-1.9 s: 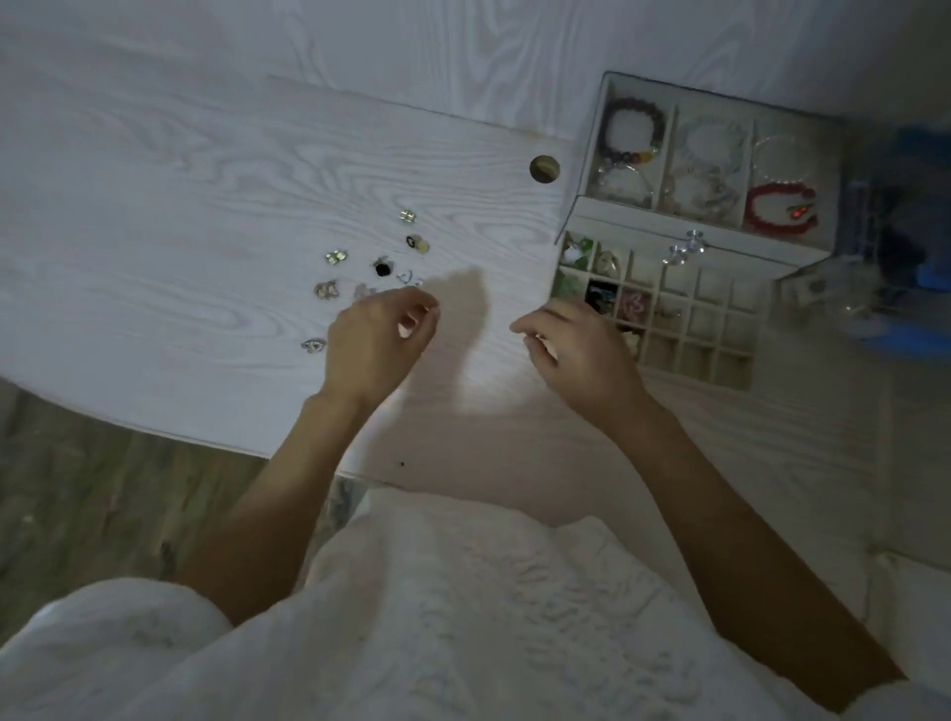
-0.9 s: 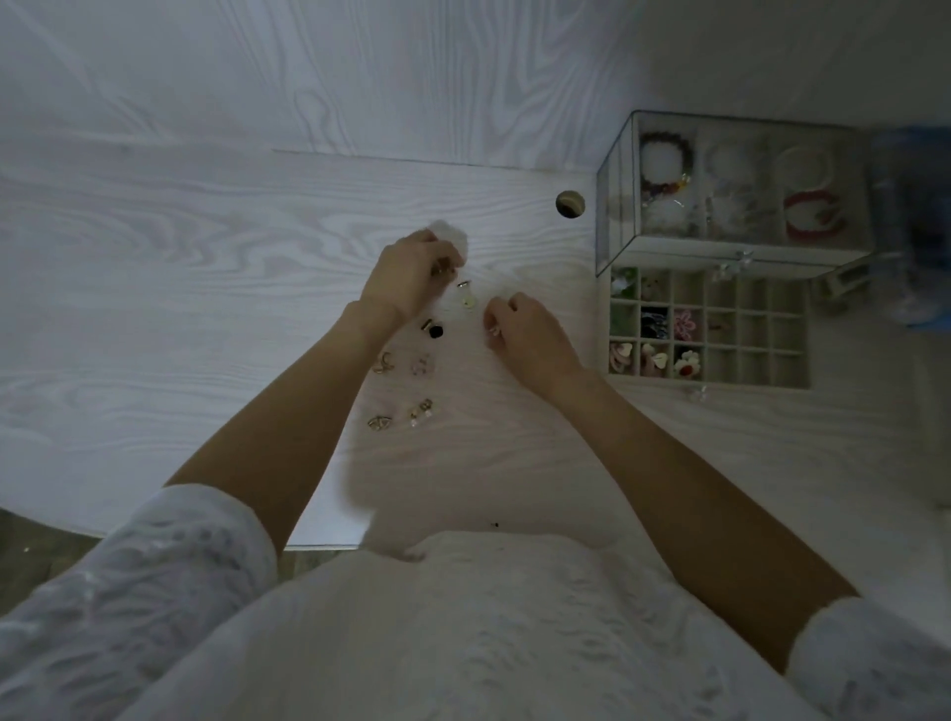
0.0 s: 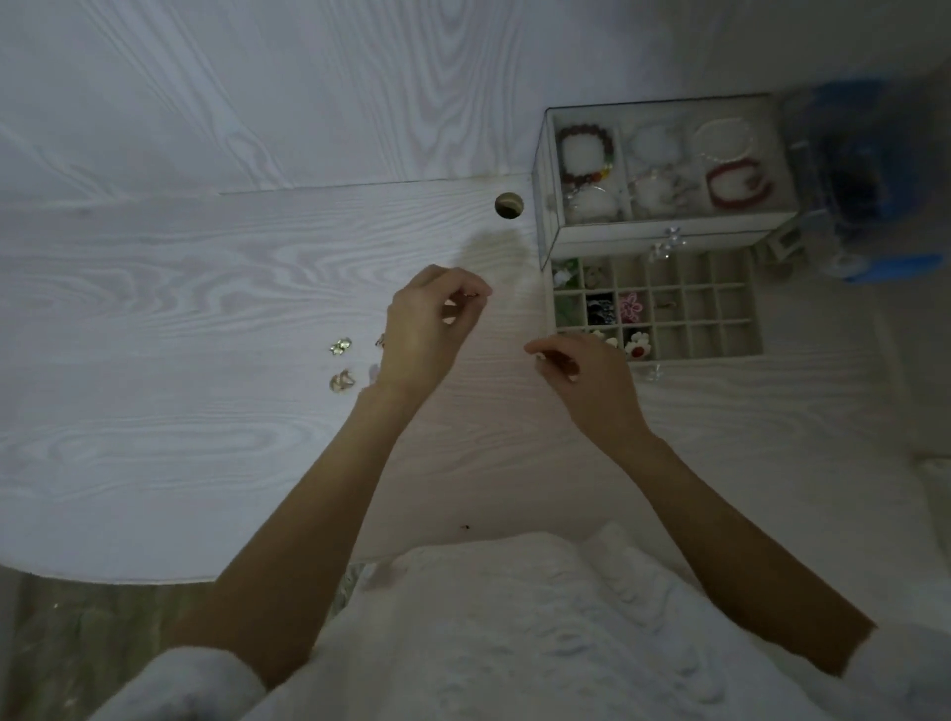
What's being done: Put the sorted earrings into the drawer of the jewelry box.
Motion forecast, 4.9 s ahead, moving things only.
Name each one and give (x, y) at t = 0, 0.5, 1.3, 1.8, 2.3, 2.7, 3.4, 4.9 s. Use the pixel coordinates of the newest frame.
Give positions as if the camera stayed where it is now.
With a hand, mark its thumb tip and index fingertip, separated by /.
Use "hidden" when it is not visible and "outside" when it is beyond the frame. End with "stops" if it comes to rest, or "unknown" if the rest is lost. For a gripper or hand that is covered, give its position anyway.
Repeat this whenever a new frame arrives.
small gold earrings: (484, 293) (628, 277) stops
small silver earrings: (535, 352) (714, 300) (663, 259) (659, 266) stops
dark oval gold earrings: (414, 307) (414, 307) (414, 307) (414, 307) (418, 316) (439, 324) (577, 364) hidden
black stone earrings: (388, 341) (388, 341) (388, 341) (388, 343) (388, 344) (386, 340) (540, 335) hidden
left hand: (473, 299)/(481, 293) (628, 279)/(642, 272) (619, 306)/(626, 289) (458, 334)/(460, 313) (389, 345)/(375, 316) (388, 340)/(390, 335) (543, 343)/(544, 332) (654, 331)/(653, 332)
right hand: (540, 359)/(527, 348) (710, 305)/(710, 287) (670, 266)/(666, 259) (542, 324)/(524, 309) (420, 318)/(405, 308) (435, 327)/(432, 321) (579, 372)/(566, 358) (707, 277)/(693, 264)

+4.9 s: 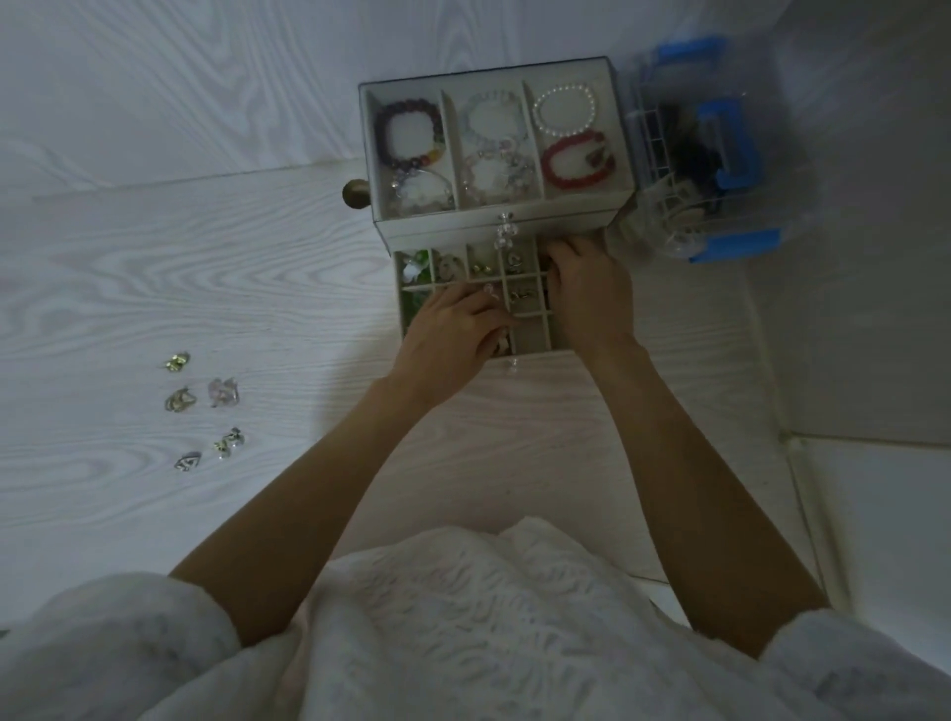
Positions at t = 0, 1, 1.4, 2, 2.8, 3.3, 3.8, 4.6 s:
gold ring-shaped earrings: (180, 400) (177, 405) (179, 404) (185, 399) (469, 358) (524, 335) stops
pale pink earrings: (223, 392) (225, 394) (239, 390) (257, 388) (509, 388) (588, 332) (559, 329) (563, 332)
left hand: (500, 328)/(508, 326) (188, 419)/(180, 387) (196, 406)/(190, 384) (191, 403)/(197, 388) (474, 366)/(479, 344) (529, 344)/(524, 327) (515, 362)/(517, 360) (238, 472)/(240, 463)
right hand: (560, 265)/(549, 251) (225, 408)/(199, 381) (235, 396)/(236, 387) (262, 389)/(255, 388) (504, 394)/(508, 390) (583, 334)/(585, 329) (559, 327)/(569, 313) (328, 461)/(316, 450)

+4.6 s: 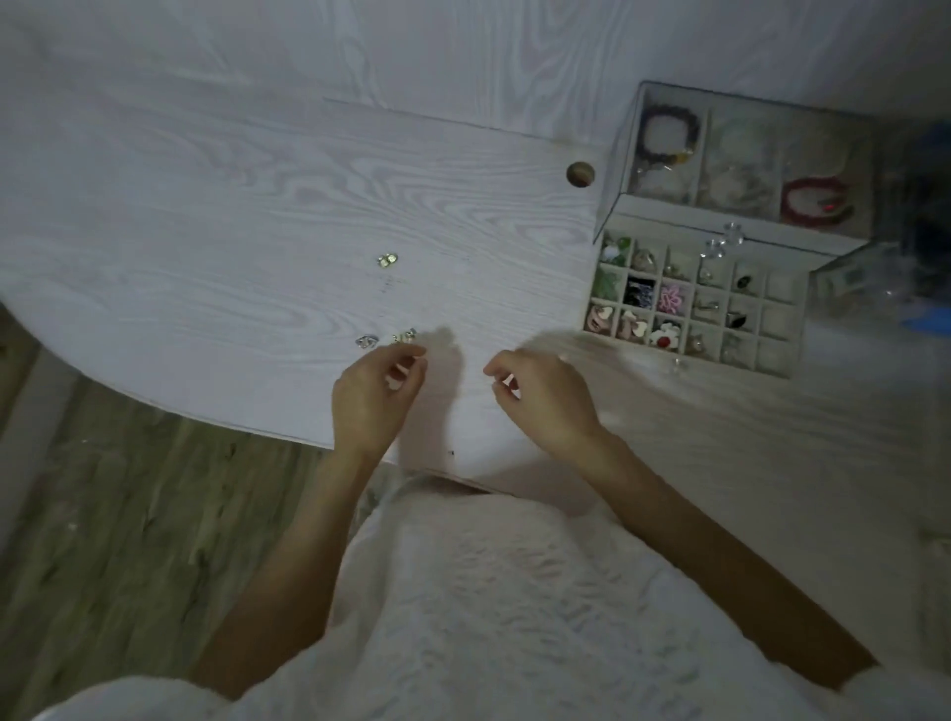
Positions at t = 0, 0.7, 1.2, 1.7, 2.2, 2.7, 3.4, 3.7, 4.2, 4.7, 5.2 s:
silver triangular earrings: (367, 340) (371, 338) (378, 343) (494, 342) (683, 327) (777, 318) (772, 327) stops
gold and pearl earrings: (406, 337) (406, 345) (419, 342) (649, 374) (765, 358) stops
green-gold earrings: (388, 259) (388, 259) (388, 259) (388, 259) (388, 259) (388, 259) (388, 259) (397, 262) (411, 266) (462, 286) (630, 281)
left hand: (421, 359)/(423, 353) (370, 346)/(376, 333) (375, 349)/(380, 343) (489, 348)/(499, 339) (676, 331)/(686, 320) (784, 317)/(786, 303) (598, 303)/(597, 300) (405, 278)/(403, 245) (407, 267)/(404, 266) (456, 285)/(454, 287) (622, 284)/(621, 277)
right hand: (497, 378)/(486, 367) (414, 348)/(404, 341) (442, 345)/(427, 345) (650, 382)/(644, 372) (770, 364)/(763, 354) (784, 388)/(780, 365) (705, 369)/(699, 353) (571, 329)/(563, 314) (553, 327)/(556, 319) (572, 334)/(579, 307) (688, 356)/(701, 328)

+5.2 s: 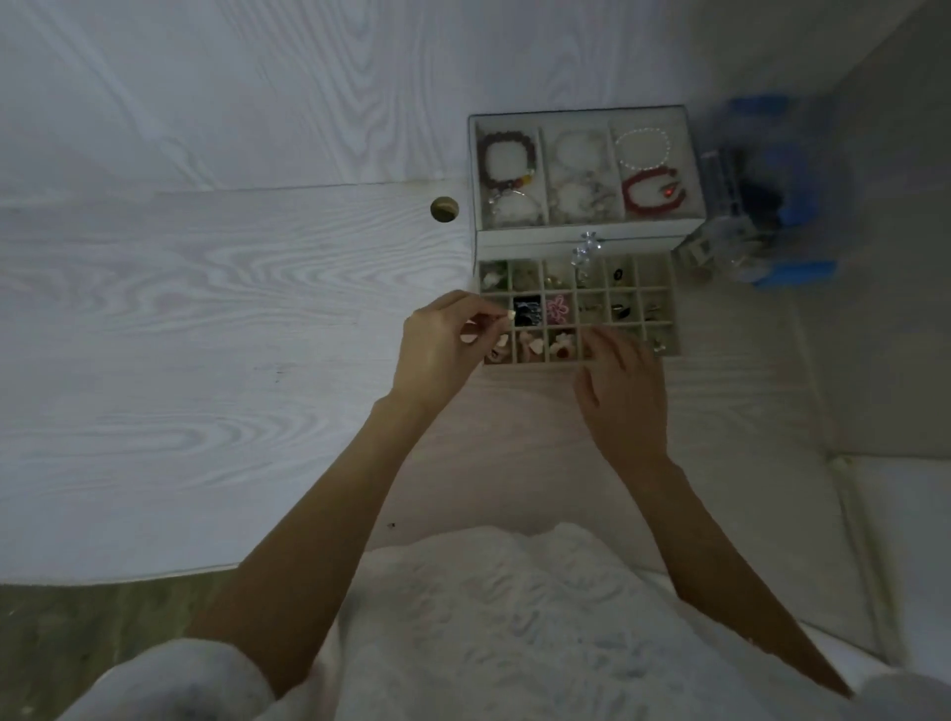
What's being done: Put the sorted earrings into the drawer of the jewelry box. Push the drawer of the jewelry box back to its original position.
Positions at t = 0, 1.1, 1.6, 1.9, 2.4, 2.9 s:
jewelry box drawer with compartments: (576, 309) (576, 309) (576, 309) (576, 309) (573, 277) (571, 262)
green-gold earrings: (508, 314) hidden (652, 277) (652, 277) hidden hidden
left hand: (501, 319)/(499, 313) (656, 289)/(660, 285) (580, 335)/(573, 309) (505, 367)/(468, 309) (500, 304)/(459, 266) (504, 264)/(474, 240)
right hand: (586, 364)/(590, 333) (657, 362)/(669, 346) (663, 369)/(685, 336) (651, 375)/(686, 337) (659, 324)/(667, 298) (613, 277)/(634, 254)

